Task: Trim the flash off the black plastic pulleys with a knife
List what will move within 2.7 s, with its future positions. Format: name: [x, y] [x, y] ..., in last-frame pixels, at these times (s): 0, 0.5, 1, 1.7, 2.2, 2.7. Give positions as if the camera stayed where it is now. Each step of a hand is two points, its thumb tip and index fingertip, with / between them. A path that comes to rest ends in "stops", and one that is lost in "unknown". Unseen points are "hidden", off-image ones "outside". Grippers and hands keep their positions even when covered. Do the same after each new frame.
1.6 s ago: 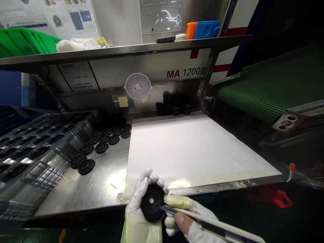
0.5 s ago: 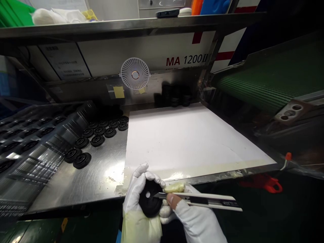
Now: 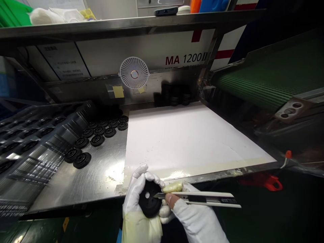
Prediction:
black plastic pulley: [150, 198] [148, 196] [155, 196] [154, 196] [158, 212] [158, 220]
white utility knife: [198, 199] [193, 194] [200, 193] [195, 203] [190, 189] [206, 185]
left hand: [145, 173]/[144, 168] [142, 172]/[143, 165] [155, 188]/[152, 187] [159, 191]/[157, 188] [163, 205]/[168, 200] [167, 217]/[170, 215]
right hand: [167, 194]/[164, 197] [171, 187]/[164, 189] [176, 187]/[171, 190] [173, 202]/[168, 204] [173, 190]/[167, 197] [186, 194]/[183, 205]

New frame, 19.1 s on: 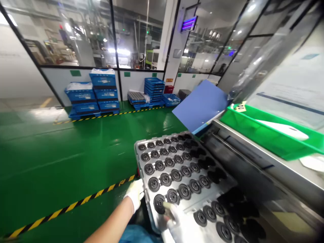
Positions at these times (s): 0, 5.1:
left hand: [142, 177]/[146, 179] outside

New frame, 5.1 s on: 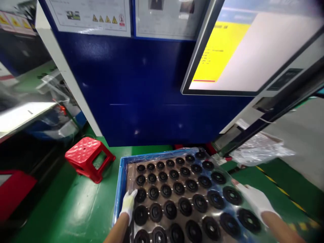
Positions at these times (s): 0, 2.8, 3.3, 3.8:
clear tray of black pulleys: [185, 202] [181, 195] [181, 195] hidden
plastic-wrapped cardboard sheet: hidden [290, 144] [280, 159] [170, 195]
right hand: [231, 179]/[235, 186] [264, 149]/[263, 151] [253, 153]/[244, 153] [199, 193]/[191, 181]

